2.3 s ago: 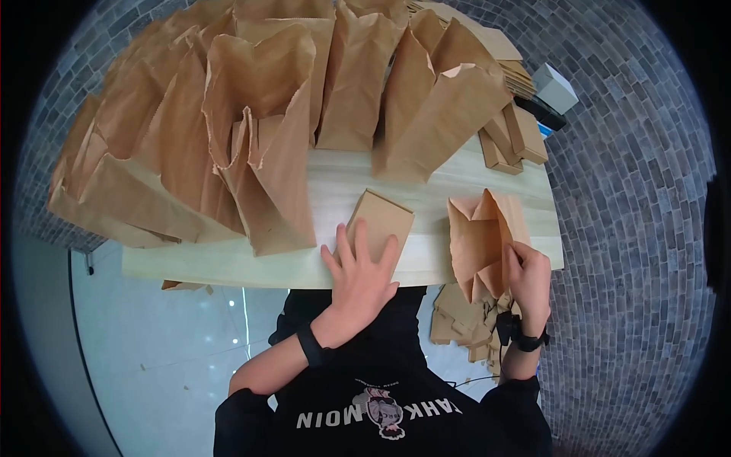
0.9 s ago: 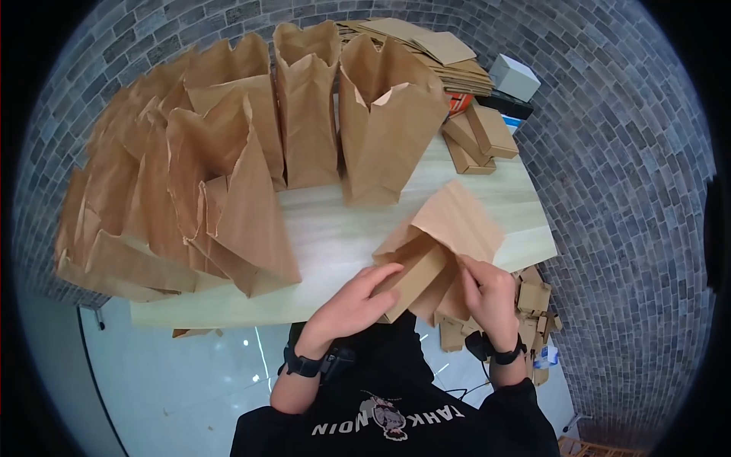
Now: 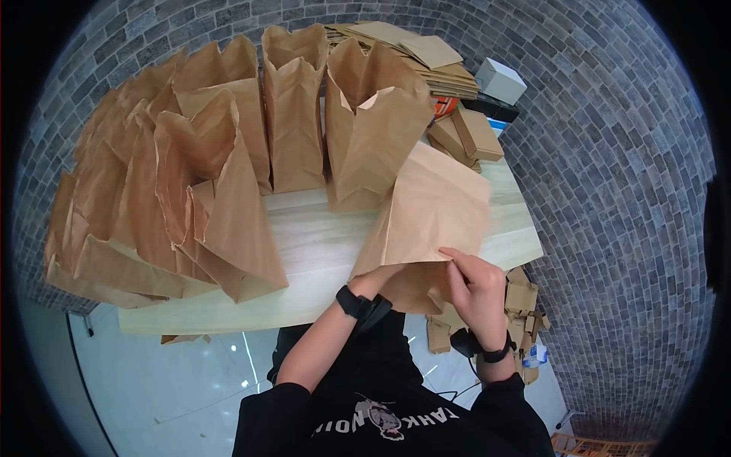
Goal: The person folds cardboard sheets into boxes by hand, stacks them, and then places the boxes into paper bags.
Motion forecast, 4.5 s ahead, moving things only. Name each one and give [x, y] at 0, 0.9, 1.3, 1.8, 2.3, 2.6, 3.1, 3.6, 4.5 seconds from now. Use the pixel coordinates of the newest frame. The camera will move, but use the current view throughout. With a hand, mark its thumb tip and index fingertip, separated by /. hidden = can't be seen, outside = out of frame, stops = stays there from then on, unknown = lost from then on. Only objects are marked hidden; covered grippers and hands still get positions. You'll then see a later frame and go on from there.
brown paper bag: [429, 223] [421, 223] [421, 223] [421, 223] [429, 219] [426, 223] [429, 227] [475, 223] [464, 173]
small brown cardboard box: [479, 134] [475, 128] [498, 130] [388, 338] [327, 330] [402, 293] hidden hidden hidden
left hand: [419, 240]/[419, 221] [362, 315]/[366, 306] [346, 307]/[350, 297] [356, 361]/[352, 327] [309, 362]/[289, 334] [385, 328]/[366, 295] [421, 288]/[414, 264] [429, 326]/[400, 280] [433, 273]/[424, 228]
right hand: [452, 267]/[446, 251] [473, 140]/[501, 130] [515, 145]/[517, 141] [453, 326]/[434, 275] [442, 270]/[436, 252] [457, 245]/[453, 234] [475, 236]/[470, 226] [547, 139]/[532, 135] [452, 240]/[455, 225]

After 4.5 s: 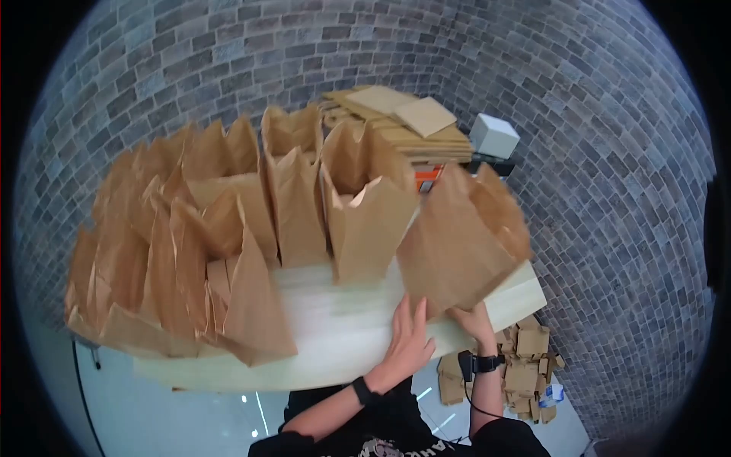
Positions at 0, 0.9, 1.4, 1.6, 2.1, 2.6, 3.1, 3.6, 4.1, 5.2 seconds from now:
brown paper bag: [459, 242] [437, 216] stops
brown paper bag: [404, 109] hidden hidden hidden [563, 166] [498, 365] [451, 344] [437, 350] [434, 353] [453, 330]

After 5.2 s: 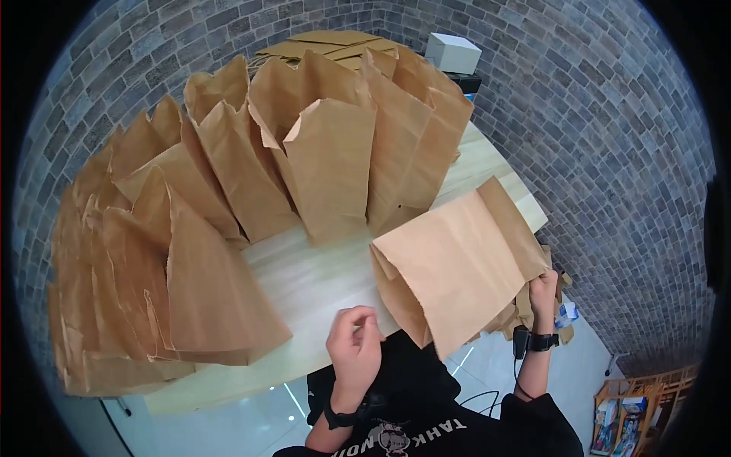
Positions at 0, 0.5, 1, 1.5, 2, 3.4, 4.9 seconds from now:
brown paper bag: [457, 266] [424, 317] [419, 312] [427, 290] [417, 283] [397, 291] [512, 330]
left hand: [371, 317]/[372, 309] [420, 319]/[420, 316] [424, 296]/[423, 292] [425, 287]/[426, 282] [393, 307]/[398, 300] [318, 319]/[322, 310] [525, 387]/[549, 358]
right hand: [529, 269]/[523, 260] [514, 302]/[505, 286] [498, 293]/[491, 284] [506, 274]/[501, 263] [430, 424]/[422, 422] [540, 311]/[544, 294] [575, 298]/[564, 273]

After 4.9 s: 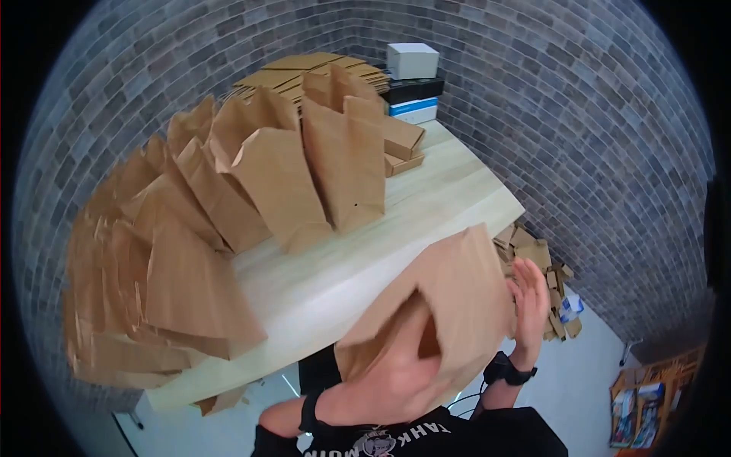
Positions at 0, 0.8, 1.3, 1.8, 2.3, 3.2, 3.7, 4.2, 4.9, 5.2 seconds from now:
brown paper bag: [440, 314] [512, 127] [499, 165] [501, 173] [501, 163] [500, 146] [499, 154] [481, 154] [502, 165] [508, 164]
left hand: [452, 373]/[472, 342] [548, 169]/[561, 140] [455, 234]/[450, 209] [492, 164]/[478, 165] [481, 175]/[487, 151] [464, 160]/[468, 155] [478, 155]/[460, 148] [443, 204]/[439, 200] [413, 277]/[414, 277] [405, 286]/[405, 285]
right hand: [534, 283]/[526, 259] [491, 247]/[516, 224] [568, 195]/[569, 174] [523, 118]/[519, 112] [528, 124]/[530, 120] [553, 108]/[564, 112] [534, 120]/[548, 126] [545, 115]/[549, 130] [576, 146]/[567, 180] [552, 204]/[548, 240]

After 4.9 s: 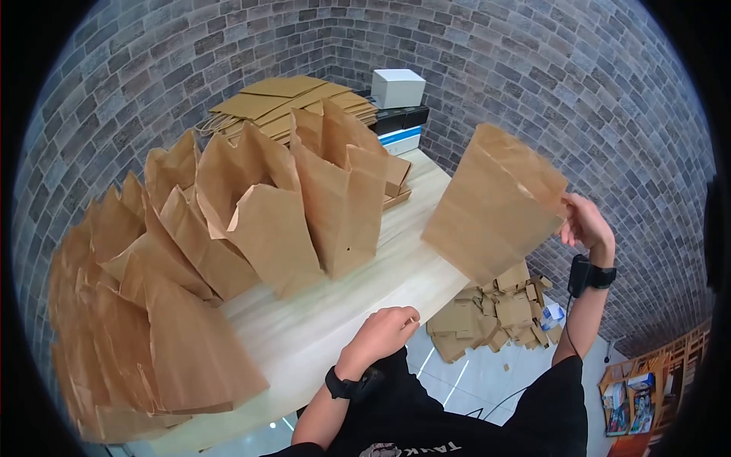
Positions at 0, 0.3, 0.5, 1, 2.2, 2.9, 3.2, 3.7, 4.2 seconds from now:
stack of two cardboard boxes: [396, 181] [396, 181] [396, 181] [380, 178] [384, 177] [476, 91] [425, 250] [425, 295] [426, 225]
left hand: [415, 324]/[414, 322] [406, 331]/[405, 329] [394, 328]/[393, 326] [391, 323]/[392, 321] [391, 324]/[393, 323] [390, 312]/[390, 302] [378, 347]/[281, 189] [400, 339]/[391, 263] [404, 262]/[344, 161]
right hand: [568, 190]/[559, 223] [550, 256]/[544, 285] [436, 264]/[445, 278] [368, 193]/[382, 155] [379, 209]/[402, 176] [469, 154]/[509, 111] [433, 324]/[490, 245] [456, 352]/[471, 262] [523, 195]/[536, 162]

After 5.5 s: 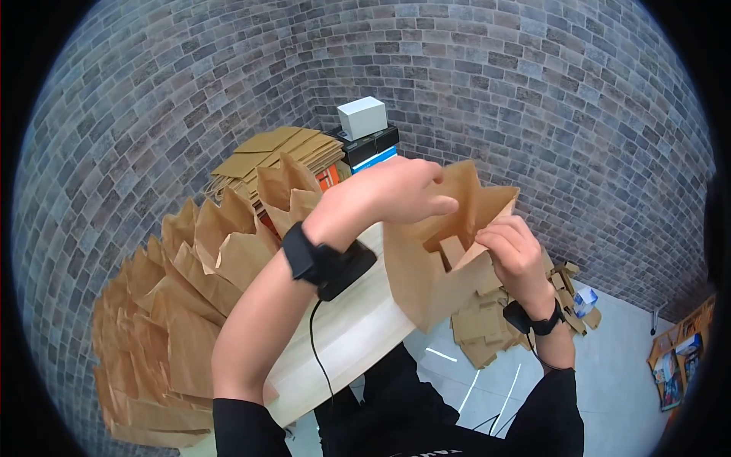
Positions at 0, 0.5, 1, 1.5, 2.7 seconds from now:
brown paper bag: [443, 249] [416, 244] [401, 221] [415, 206] [393, 206]
left hand: [450, 208]/[433, 181] [416, 218]/[410, 210] [391, 205]/[381, 206] [367, 242]/[366, 229] [378, 322]/[373, 305]
right hand: [491, 246]/[486, 237] [469, 198]/[466, 196] [455, 205]/[455, 192] [452, 236]/[465, 207] [414, 264]/[416, 245]

